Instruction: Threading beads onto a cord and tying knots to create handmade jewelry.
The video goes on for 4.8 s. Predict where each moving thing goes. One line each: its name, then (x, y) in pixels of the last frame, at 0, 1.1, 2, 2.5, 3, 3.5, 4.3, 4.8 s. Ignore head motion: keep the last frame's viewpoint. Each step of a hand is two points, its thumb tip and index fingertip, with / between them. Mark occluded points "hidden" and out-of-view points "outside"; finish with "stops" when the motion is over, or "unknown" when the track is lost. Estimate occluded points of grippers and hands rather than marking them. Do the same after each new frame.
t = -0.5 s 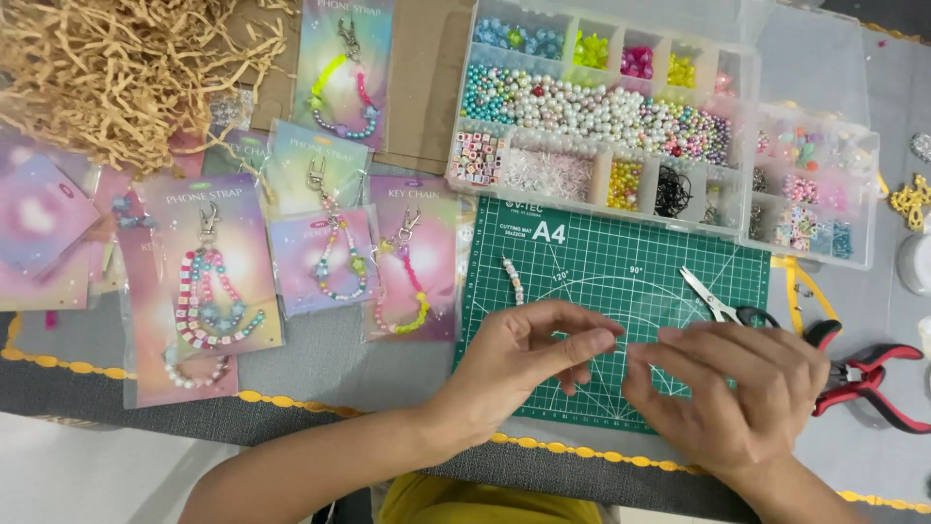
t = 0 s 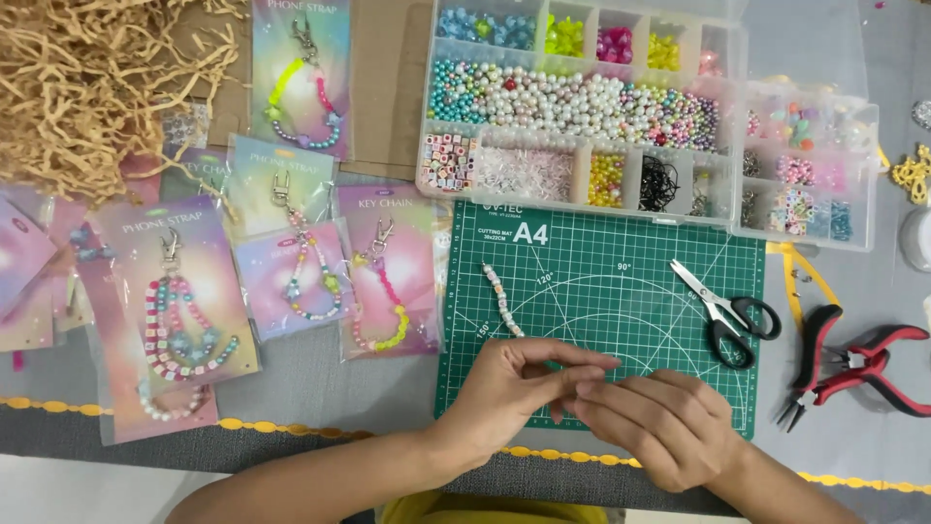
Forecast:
left hand: (592, 374)/(609, 363) (595, 362)/(573, 316) (601, 365)/(571, 323) (602, 368)/(568, 318) (598, 371)/(571, 322) (588, 384)/(575, 319) (578, 360)/(578, 308) (574, 356)/(566, 312)
right hand: (587, 419)/(588, 398) (623, 363)/(647, 321) (609, 370)/(608, 345) (612, 359)/(608, 344) (618, 379)/(613, 356) (637, 354)/(632, 339) (641, 329)/(638, 317) (622, 348)/(619, 341)

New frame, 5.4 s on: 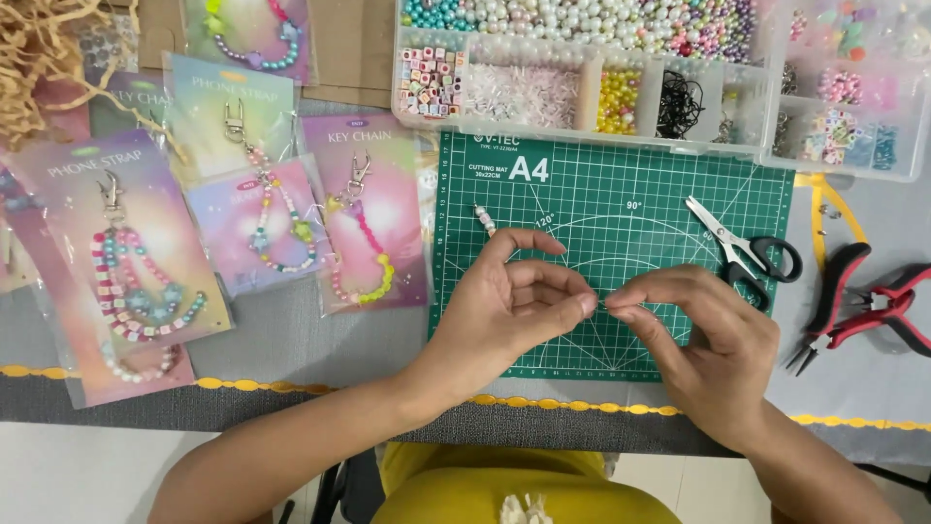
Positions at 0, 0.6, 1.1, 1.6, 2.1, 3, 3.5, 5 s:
left hand: (585, 308)/(565, 256) (599, 320)/(570, 260) (593, 317)/(576, 274) (520, 312)/(518, 278) (490, 281)/(491, 258) (748, 393)/(761, 333) (872, 372)/(828, 409) outside
right hand: (617, 307)/(623, 299) (610, 304)/(619, 299) (594, 324)/(604, 313) (844, 382)/(831, 389) outside outside outside outside

